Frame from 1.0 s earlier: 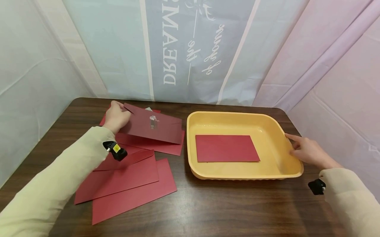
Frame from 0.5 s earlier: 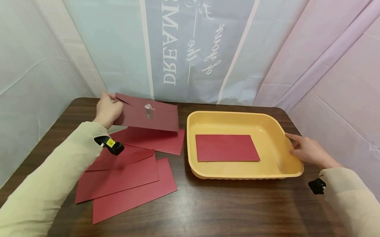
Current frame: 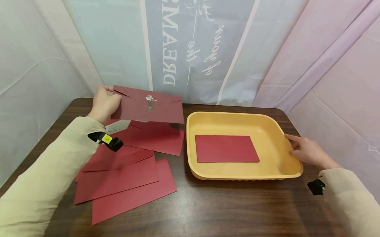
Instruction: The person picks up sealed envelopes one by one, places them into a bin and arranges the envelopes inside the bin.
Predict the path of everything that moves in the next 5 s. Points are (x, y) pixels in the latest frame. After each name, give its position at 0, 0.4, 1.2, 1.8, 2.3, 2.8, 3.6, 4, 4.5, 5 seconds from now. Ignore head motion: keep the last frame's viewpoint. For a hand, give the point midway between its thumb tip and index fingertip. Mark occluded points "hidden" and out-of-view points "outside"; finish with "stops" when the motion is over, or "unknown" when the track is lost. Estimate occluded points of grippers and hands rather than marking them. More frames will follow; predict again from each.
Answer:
maroon envelope with silver emblem: (148, 105) (162, 108) (186, 117) (209, 124) (216, 131) (223, 136) (230, 141) (230, 147) stops
left hand: (118, 94) (133, 94) (159, 101) (185, 108) (196, 116) (205, 120) (214, 132) (209, 132) (208, 133) (210, 135)

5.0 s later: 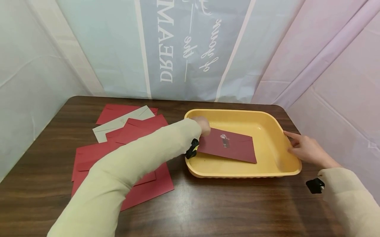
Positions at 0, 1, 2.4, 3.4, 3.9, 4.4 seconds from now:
red envelope: (156, 141) (156, 141) (156, 141) (156, 141) (150, 136) (150, 135)
left hand: (208, 133) (206, 133) (171, 120) (149, 127) (144, 130) (143, 128)

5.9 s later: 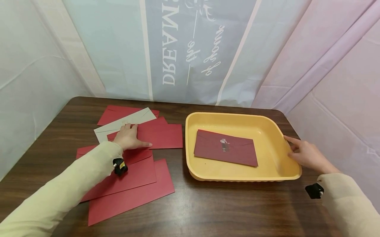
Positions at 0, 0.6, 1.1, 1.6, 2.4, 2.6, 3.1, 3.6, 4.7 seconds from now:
red envelope: (154, 136) (153, 136) (154, 136) (153, 137) (152, 136) (151, 136) (146, 133) (142, 130) (142, 115)
left hand: (145, 135) (136, 131) (135, 134) (135, 135) (131, 132) (128, 132) (116, 132) (115, 124) (114, 111)

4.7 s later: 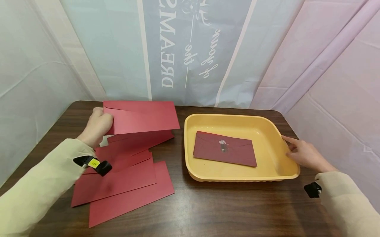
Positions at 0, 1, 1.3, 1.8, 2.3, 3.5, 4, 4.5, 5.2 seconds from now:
red envelope: (141, 117) (179, 128) (190, 131) (205, 138) (216, 140) (229, 147) (226, 147) stops
left hand: (114, 114) (153, 116) (164, 119) (181, 126) (193, 130) (210, 134) (205, 132) stops

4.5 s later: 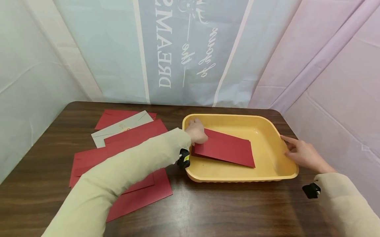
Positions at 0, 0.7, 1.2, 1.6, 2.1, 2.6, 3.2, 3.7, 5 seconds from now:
left hand: (204, 131) (205, 134) (206, 139) (205, 140) (196, 133) (167, 128) (149, 131) (138, 134) (135, 140)

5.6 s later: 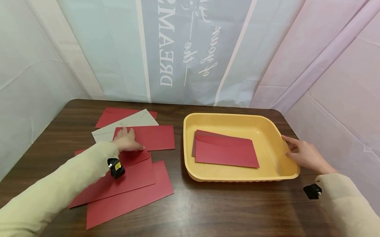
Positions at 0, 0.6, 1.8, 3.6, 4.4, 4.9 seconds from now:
red envelope: (144, 138) (144, 138) (144, 139) (143, 138) (139, 130) hidden
left hand: (139, 139) (131, 136) (129, 137) (112, 120) (106, 112) unknown

